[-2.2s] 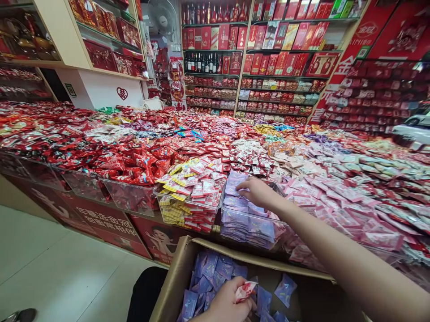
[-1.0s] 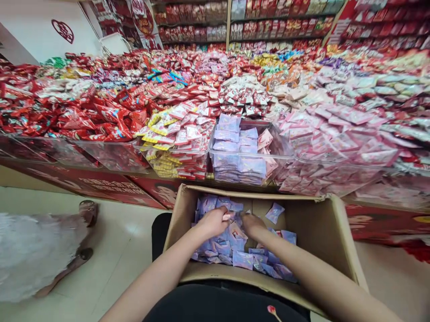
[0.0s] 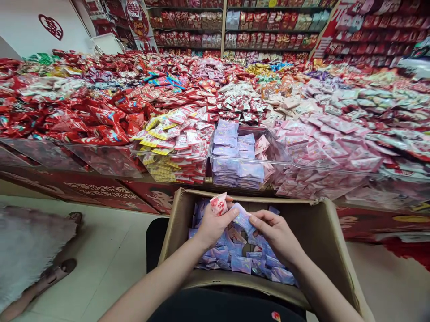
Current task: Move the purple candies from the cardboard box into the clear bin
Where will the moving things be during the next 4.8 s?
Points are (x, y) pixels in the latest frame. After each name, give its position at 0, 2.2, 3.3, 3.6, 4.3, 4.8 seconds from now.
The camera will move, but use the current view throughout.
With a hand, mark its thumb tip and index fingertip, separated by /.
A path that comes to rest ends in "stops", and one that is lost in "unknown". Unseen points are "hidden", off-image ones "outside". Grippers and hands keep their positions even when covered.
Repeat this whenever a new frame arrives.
red and white candy packet: (218, 205) (226, 215) (226, 211) (223, 214) (217, 212) (222, 213)
small stack of purple candies: (242, 217) hidden (246, 222) (247, 220) (246, 143) (245, 146)
left hand: (240, 211)/(232, 202) (232, 219)/(231, 216) (247, 222)/(238, 211) (245, 224)/(236, 214) (234, 212)/(230, 210) (238, 215)/(233, 214)
right hand: (250, 218)/(247, 221) (255, 233)/(253, 233) (253, 224)/(252, 218) (251, 223)/(250, 216) (253, 143)/(242, 143) (243, 143)/(237, 141)

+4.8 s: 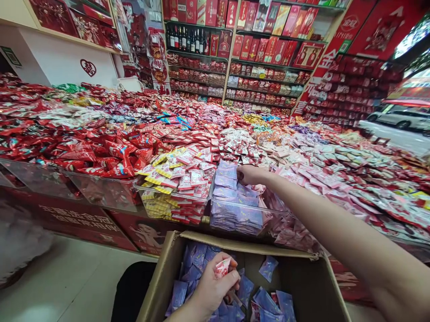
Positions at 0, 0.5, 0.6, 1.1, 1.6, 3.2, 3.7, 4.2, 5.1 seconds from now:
cardboard box: (245, 288) (245, 288) (245, 288) outside outside outside outside stops
red and white candy packet: (222, 267) (231, 284) (237, 288) (260, 274) (289, 314) hidden hidden hidden hidden
purple candy packet: hidden hidden hidden hidden hidden hidden (244, 290) (261, 265) (265, 269)
purple candy packet: hidden hidden hidden hidden hidden hidden hidden (275, 315) outside
left hand: (240, 272)/(234, 267) (232, 257)/(246, 259) (235, 252)/(251, 258) (177, 275)/(175, 250) (156, 283)/(153, 257) (245, 262)/(245, 253) (247, 268)/(255, 253) (269, 277)/(264, 262) (264, 288)/(266, 289)
right hand: (245, 184)/(239, 182) (247, 273)/(238, 253) (245, 292)/(238, 276) (263, 277)/(260, 267) (288, 310)/(283, 301) unknown

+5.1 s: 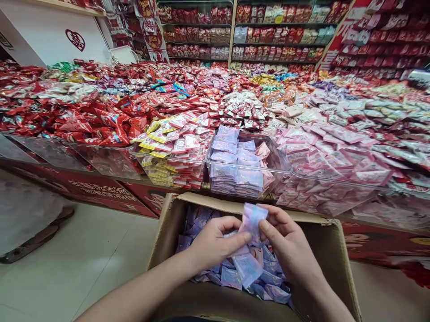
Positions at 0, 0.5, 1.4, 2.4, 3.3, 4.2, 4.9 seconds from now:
purple candy packet: (254, 221) (248, 223) (247, 142) (245, 148) (249, 143) hidden hidden
purple candy packet: (247, 267) (240, 256) (237, 254) (235, 254) (261, 190) (248, 138) (244, 144)
purple candy packet: (238, 249) (227, 240) (226, 238) (226, 236) hidden hidden hidden
left hand: (251, 236)/(255, 238) (238, 221)/(239, 225) (233, 220)/(236, 222) (235, 224)/(238, 222) (248, 188)/(249, 186) (225, 183)/(229, 181) (225, 187)/(230, 185)
right hand: (259, 224)/(256, 215) (260, 226)/(259, 221) (257, 142)/(253, 137) (242, 154)/(239, 150) (271, 189)/(265, 196) (255, 136)/(255, 130) (247, 141)/(248, 139)

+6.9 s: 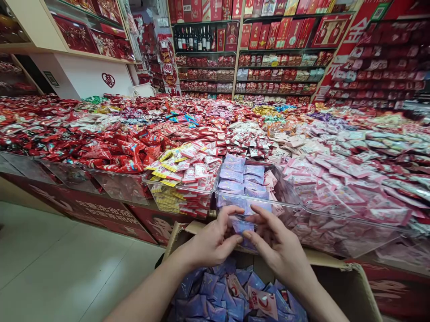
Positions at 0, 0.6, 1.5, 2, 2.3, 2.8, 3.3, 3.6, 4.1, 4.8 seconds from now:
purple candy packet: (243, 227) (254, 187) (250, 185) (254, 187) (254, 187) hidden hidden hidden hidden hidden
left hand: (244, 242)/(245, 213) (242, 237)/(249, 228) (241, 235)/(247, 231) (241, 235)/(247, 231) (240, 235)/(246, 231) (241, 235)/(247, 232) (240, 238)/(248, 234) (242, 238)/(249, 234) stops
right hand: (249, 235)/(248, 212) (263, 186)/(259, 185) (257, 189)/(256, 190) (235, 162)/(239, 163) (236, 161)/(240, 163) (227, 186)/(226, 182) (233, 186)/(231, 187) (241, 194)/(240, 194) (238, 193)/(237, 193) (246, 187)/(244, 176)

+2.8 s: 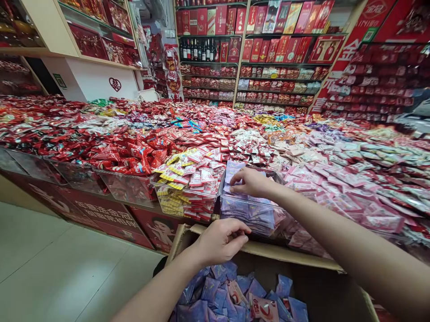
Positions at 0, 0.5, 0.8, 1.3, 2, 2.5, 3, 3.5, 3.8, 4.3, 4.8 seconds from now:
right hand: (231, 190)/(230, 186) (237, 190)/(235, 191) (244, 198)/(244, 198) (242, 197)/(241, 197) (249, 192)/(247, 181) (258, 198)/(254, 185) (261, 199)/(254, 193) (263, 196)/(259, 196) (263, 203)/(259, 195) (236, 191)/(229, 188) (244, 176)/(237, 168)

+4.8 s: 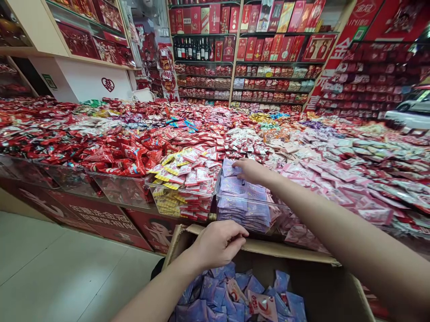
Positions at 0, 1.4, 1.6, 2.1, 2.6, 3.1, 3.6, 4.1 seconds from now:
left hand: (243, 240)/(250, 238) (244, 241)/(250, 239) (243, 241)/(250, 240) (243, 241)/(250, 240) (243, 240)/(250, 238) (244, 238)/(250, 237) (248, 245)/(248, 238) (250, 251)/(245, 245)
right hand: (240, 175)/(233, 167) (228, 193)/(224, 189) (231, 193)/(228, 186) (239, 194)/(235, 190) (236, 183)/(233, 177) (252, 197)/(245, 194) (265, 263)/(258, 269) outside/(256, 293)

